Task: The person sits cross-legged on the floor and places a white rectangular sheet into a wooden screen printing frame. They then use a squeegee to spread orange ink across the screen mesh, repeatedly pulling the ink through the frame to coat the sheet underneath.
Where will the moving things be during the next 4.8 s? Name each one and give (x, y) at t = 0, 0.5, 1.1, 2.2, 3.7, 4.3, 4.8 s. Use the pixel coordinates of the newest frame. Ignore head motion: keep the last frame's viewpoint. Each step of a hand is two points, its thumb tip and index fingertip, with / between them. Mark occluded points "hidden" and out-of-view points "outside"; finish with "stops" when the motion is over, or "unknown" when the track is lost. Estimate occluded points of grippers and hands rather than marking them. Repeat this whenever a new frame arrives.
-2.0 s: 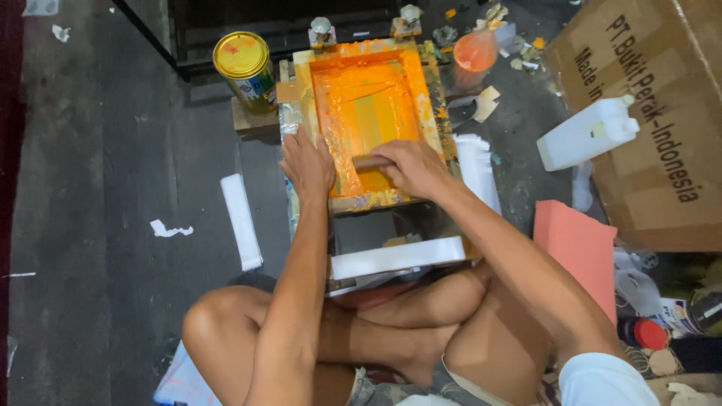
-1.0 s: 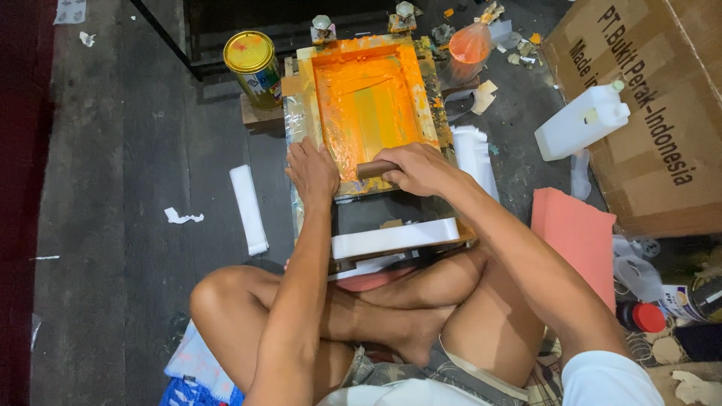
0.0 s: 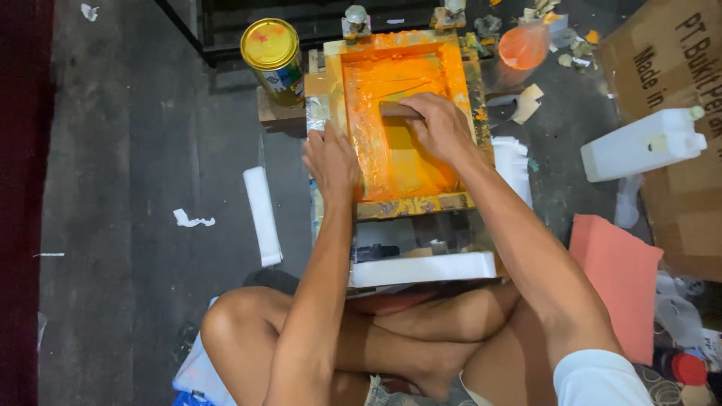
brown wooden squeegee: (405, 109) (410, 171) (421, 205) (412, 141) (417, 203) (417, 214) (411, 132)
left hand: (339, 132)/(329, 124) (343, 138)/(332, 130) (351, 165)/(334, 155) (344, 133)/(331, 122) (355, 169)/(334, 157) (349, 152)/(333, 145) (345, 128)/(330, 121)
right hand: (410, 120)/(398, 107) (418, 175)/(402, 164) (424, 209)/(417, 207) (421, 148)/(408, 136) (423, 208)/(418, 208) (430, 219)/(411, 203) (424, 143)/(407, 129)

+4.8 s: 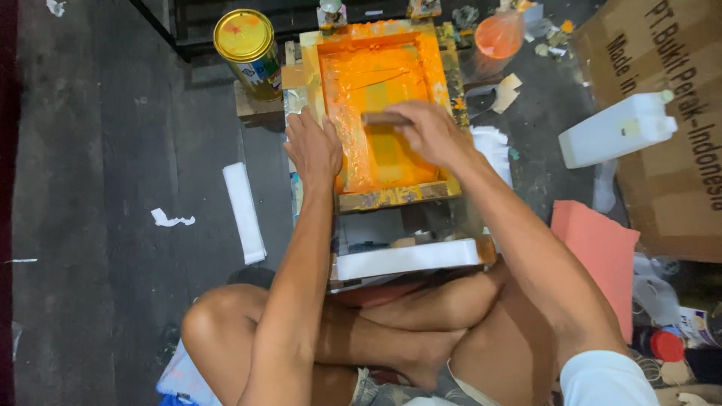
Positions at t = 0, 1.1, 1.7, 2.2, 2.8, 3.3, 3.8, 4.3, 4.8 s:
brown wooden squeegee: (389, 118) (400, 184) (399, 191) (398, 151) (384, 109) (395, 183) (399, 190) (398, 193) (396, 148)
left hand: (324, 117)/(308, 111) (335, 161)/(314, 152) (331, 161)/(313, 153) (325, 130)/(309, 127) (324, 113)/(306, 109) (331, 143)/(309, 129) (332, 157)/(311, 143) (332, 156)/(311, 142) (326, 126)/(307, 118)
right hand: (403, 129)/(386, 116) (408, 189)/(393, 183) (407, 196)/(393, 191) (410, 163)/(393, 150) (395, 114)/(377, 103) (404, 186)/(388, 178) (408, 193)/(395, 189) (409, 200)/(389, 189) (412, 152)/(393, 138)

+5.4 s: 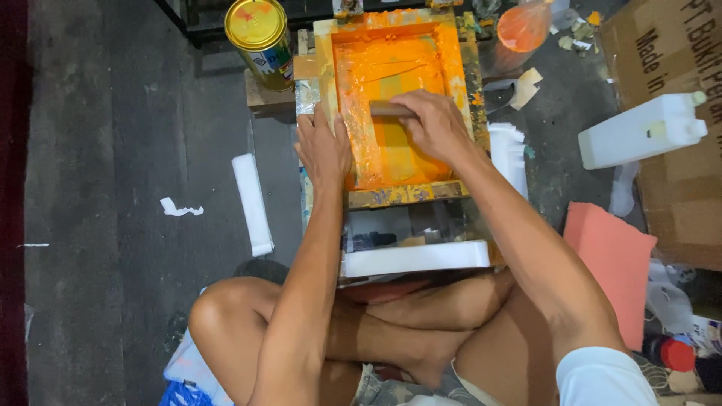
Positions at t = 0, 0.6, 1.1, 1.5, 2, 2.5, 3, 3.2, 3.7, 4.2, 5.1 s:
brown wooden squeegee: (397, 109) (414, 180) (414, 188) (413, 190) (413, 191) (418, 170) (397, 93) (395, 105) (407, 186) (413, 190) (406, 126)
left hand: (336, 116)/(320, 107) (342, 141)/(325, 137) (340, 143)/(324, 137) (341, 144)/(324, 137) (340, 142)/(324, 136) (339, 137)/(322, 129) (338, 118)/(321, 111) (336, 118)/(321, 111) (342, 147)/(324, 140) (344, 158)/(326, 152) (337, 123)/(321, 118)
right hand: (405, 116)/(390, 105) (422, 189)/(405, 177) (422, 193)/(404, 184) (422, 198)/(406, 188) (423, 198)/(404, 189) (425, 181)/(413, 165) (405, 101)/(392, 85) (405, 112)/(389, 98) (417, 192)/(399, 180) (420, 198)/(405, 187) (416, 135)/(404, 118)

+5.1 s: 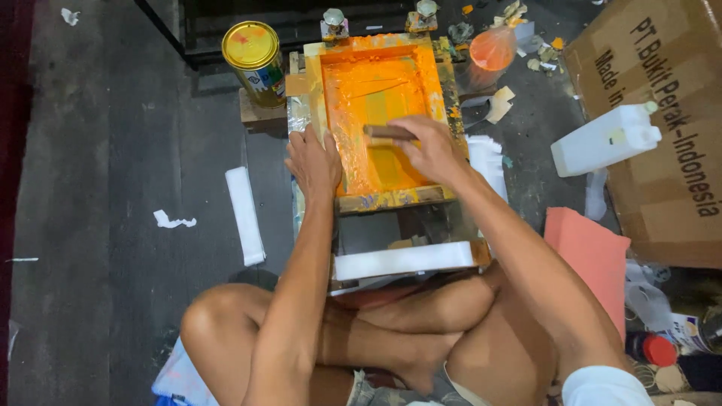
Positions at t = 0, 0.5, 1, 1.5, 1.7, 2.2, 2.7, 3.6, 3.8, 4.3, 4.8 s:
brown wooden squeegee: (390, 133) (383, 124) (397, 187) (396, 188) (397, 190) (390, 137) (380, 121) (395, 187) (395, 189) (440, 144) (443, 152)
left hand: (327, 133)/(312, 129) (326, 130)/(311, 127) (331, 145)/(312, 143) (330, 154)/(313, 150) (330, 153)/(313, 150) (325, 126)/(311, 123) (324, 122)/(308, 112) (332, 165)/(314, 152) (332, 164)/(314, 151) (331, 164)/(313, 152) (332, 182)/(317, 171)
right hand: (400, 141)/(388, 126) (388, 133)/(376, 121) (402, 193)/(388, 185) (401, 192)/(393, 188) (402, 195)/(390, 188) (396, 144)/(388, 130) (386, 129)/(375, 118) (401, 195)/(390, 188) (400, 193)/(390, 187) (435, 157)/(445, 148) (436, 166)/(463, 145)

